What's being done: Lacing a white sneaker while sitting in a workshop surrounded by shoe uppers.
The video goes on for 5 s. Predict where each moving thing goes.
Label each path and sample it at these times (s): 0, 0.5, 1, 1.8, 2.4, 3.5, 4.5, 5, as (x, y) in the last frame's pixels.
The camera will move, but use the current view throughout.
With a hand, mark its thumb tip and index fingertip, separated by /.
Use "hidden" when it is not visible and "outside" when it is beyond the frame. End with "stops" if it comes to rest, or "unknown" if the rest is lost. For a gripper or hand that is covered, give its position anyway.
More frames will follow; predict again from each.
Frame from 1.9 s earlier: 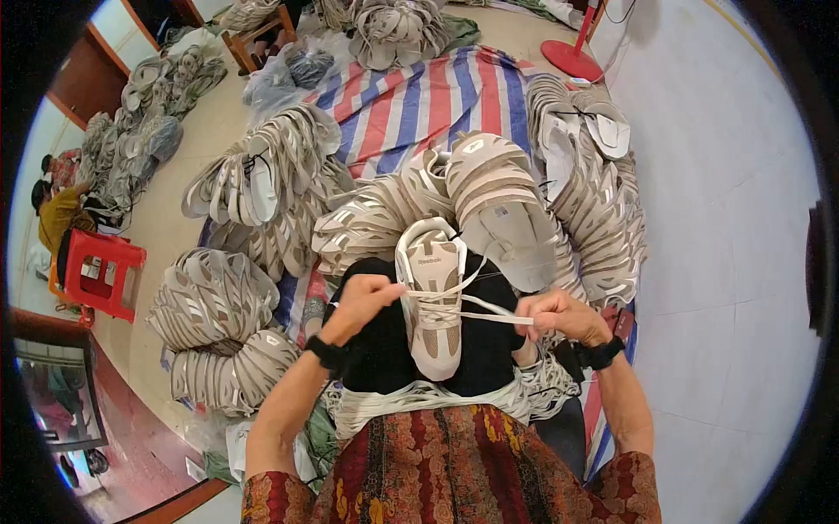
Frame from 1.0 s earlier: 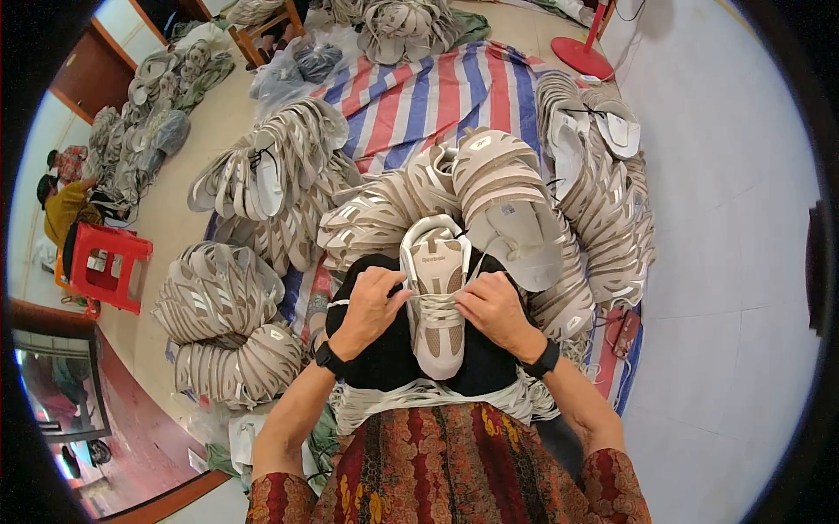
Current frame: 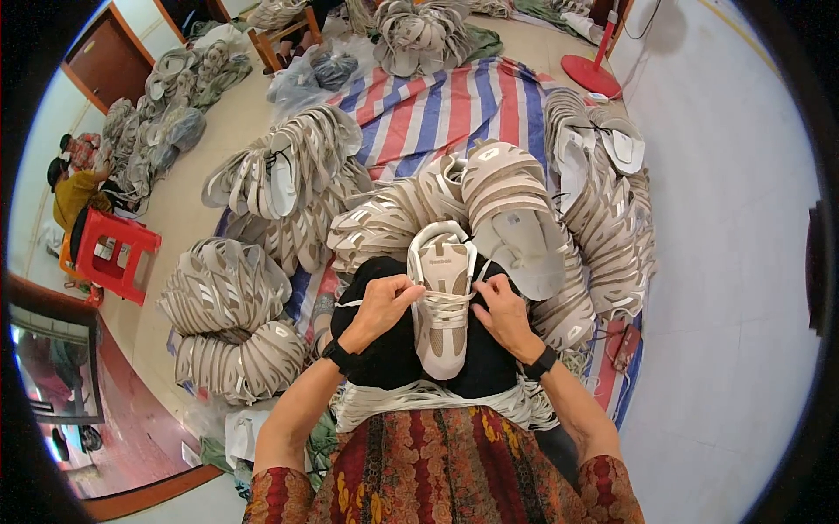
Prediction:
left hand: (422, 289)/(411, 297) (419, 283)/(413, 297) (432, 292)/(423, 301) (395, 294)/(384, 298) (424, 291)/(407, 298) (158, 364)/(160, 360) (456, 275)/(459, 277) (457, 278)/(459, 280)
right hand: (479, 301)/(480, 286) (489, 280)/(489, 269) (461, 317)/(466, 313) (482, 296)/(480, 274) (469, 329)/(477, 335) (721, 300)/(723, 299) (471, 290)/(470, 291) (468, 291)/(470, 291)

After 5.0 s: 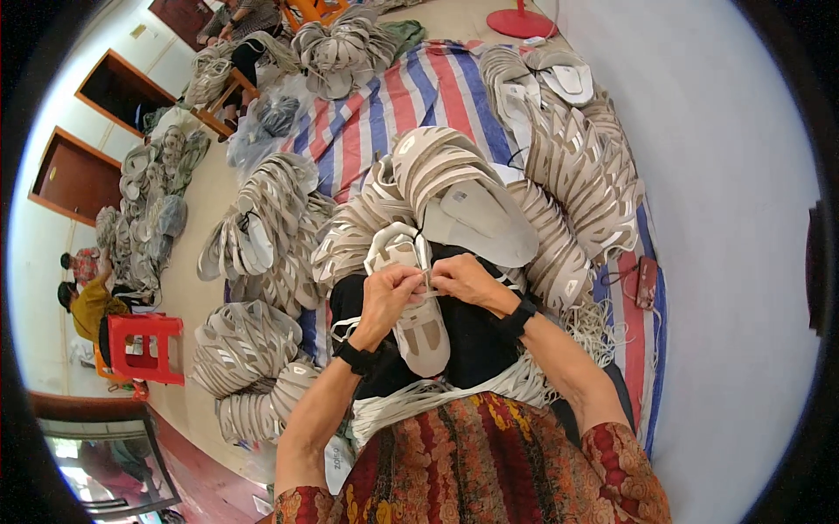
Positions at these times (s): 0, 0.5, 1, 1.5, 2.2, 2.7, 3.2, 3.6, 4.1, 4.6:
white shoelace: (416, 299) (404, 315) (403, 316) (407, 307) (422, 300) (408, 306) (405, 310) (408, 307) (407, 307) (402, 313)
left hand: (415, 275)/(420, 276) (383, 309)/(388, 313) (386, 302)/(387, 309) (396, 290)/(393, 283) (424, 288)/(422, 283) (387, 292)/(382, 289) (366, 276)/(363, 255) (366, 280)/(370, 267) (364, 282)/(370, 278) (354, 287)/(361, 285)
right hand: (432, 284)/(436, 283) (402, 301)/(394, 292) (400, 304)/(390, 294) (424, 275)/(423, 270) (446, 285)/(421, 265) (411, 292)/(411, 284) (419, 287)/(416, 282) (421, 283)/(422, 277) (408, 286)/(410, 283) (403, 293)/(400, 288)

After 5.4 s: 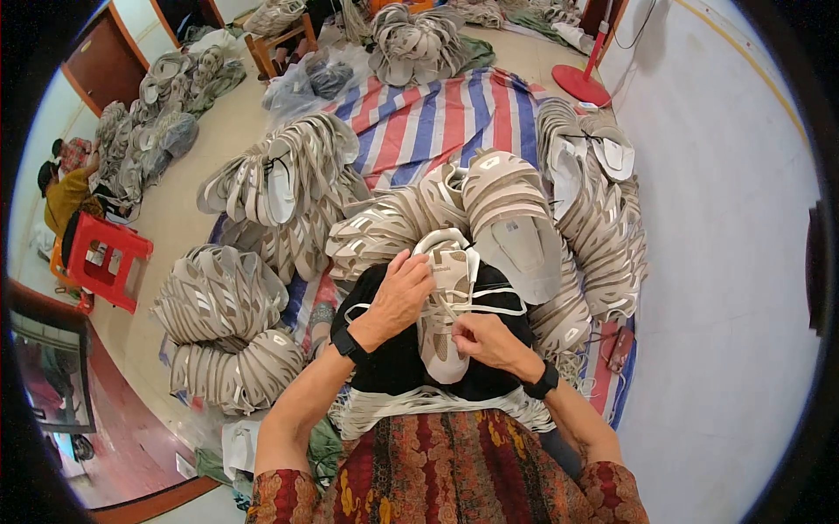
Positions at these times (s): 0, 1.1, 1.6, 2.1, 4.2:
left hand: (427, 291)/(431, 285) (436, 287)/(435, 281) (431, 291)/(427, 292) (431, 298)/(431, 295) (422, 303)/(420, 302)
right hand: (458, 340)/(461, 336) (453, 286)/(456, 284) (479, 281)/(479, 267) (460, 286)/(462, 276) (536, 283)/(538, 279)

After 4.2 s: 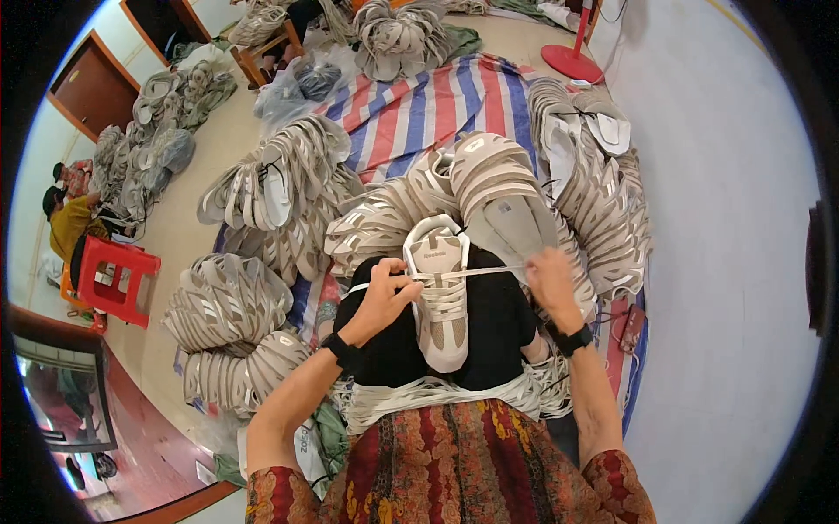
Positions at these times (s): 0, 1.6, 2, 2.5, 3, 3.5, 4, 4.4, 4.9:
white and beige sneaker upper: (439, 295) (440, 291) (413, 295) (439, 293) stops
white shoelace: (443, 291) (442, 292) (413, 295) (439, 295) (442, 297) (441, 293) (443, 295) (437, 303) (439, 304)
left hand: (417, 292)/(415, 292) (216, 374)/(217, 376) (201, 355)/(202, 348) (390, 244)/(390, 233) (455, 266)/(457, 269) (408, 252)/(413, 251) (413, 292)/(413, 297) (414, 287)/(412, 290) (412, 283)/(409, 281)
right hand: (533, 265)/(536, 260) (672, 286)/(672, 285) (609, 317)/(613, 309) (468, 278)/(464, 278) (465, 275)/(466, 276) (470, 274)/(468, 277) (469, 265)/(469, 256) (431, 277)/(430, 272) (428, 283)/(427, 277)

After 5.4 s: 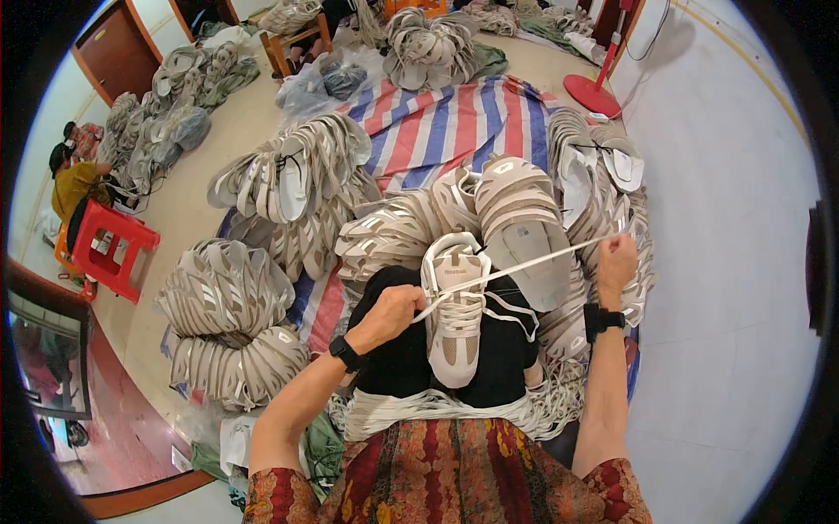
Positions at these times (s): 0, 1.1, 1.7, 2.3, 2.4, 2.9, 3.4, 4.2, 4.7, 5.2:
white and beige sneaker upper: (454, 310) (455, 310) (453, 310) (453, 308) (456, 308) (451, 308) (453, 307) (455, 307) (456, 306) (428, 307)
white shoelace: (458, 305) (459, 307) (457, 310) (464, 306) (462, 308) (453, 304) (455, 304) (457, 302) (458, 301) (429, 306)
left hand: (416, 305)/(419, 304) (422, 277)/(422, 270) (473, 288)/(470, 283) (468, 294)/(468, 290) (448, 284)/(448, 282) (384, 282)/(382, 265) (395, 281)/(389, 268) (420, 283)/(416, 286) (290, 337)/(292, 334) (255, 336)/(255, 333)
right hand: (601, 238)/(602, 241) (510, 263)/(509, 245) (484, 293)/(480, 271) (483, 290)/(482, 271) (488, 287)/(485, 265) (506, 270)/(503, 257) (495, 294)/(494, 282) (509, 287)/(509, 280) (614, 277)/(614, 275) (625, 341)/(629, 334)

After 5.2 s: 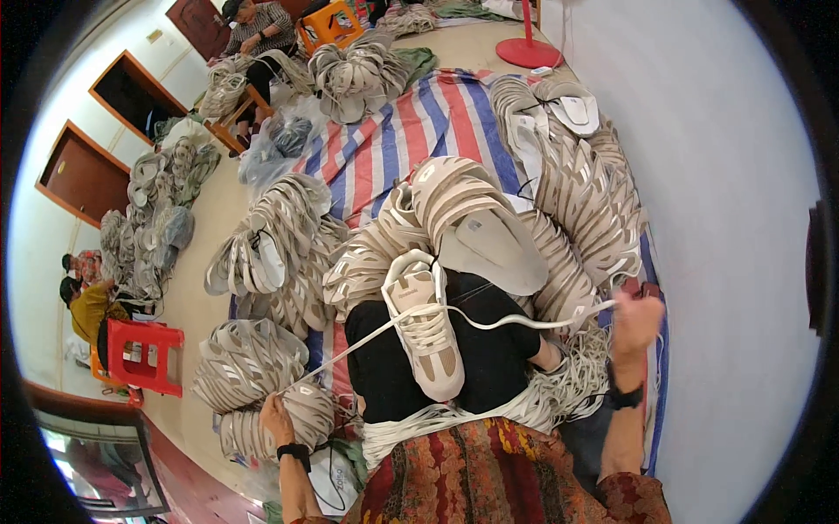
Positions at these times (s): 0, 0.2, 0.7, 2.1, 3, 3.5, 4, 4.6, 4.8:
left hand: (275, 397)/(275, 395) (277, 353)/(280, 350) (393, 284)/(400, 285) (385, 318)/(389, 319) (394, 315)/(390, 316) (386, 326)/(375, 308) (436, 294)/(435, 293) (264, 342)/(262, 343) (319, 330)/(311, 316)
right hand: (616, 302)/(616, 294) (497, 309)/(495, 297) (449, 292)/(448, 292) (412, 303)/(410, 296) (408, 307)/(410, 304) (518, 281)/(513, 261) (448, 289)/(439, 273) (449, 289)/(438, 273) (462, 298)/(454, 284)

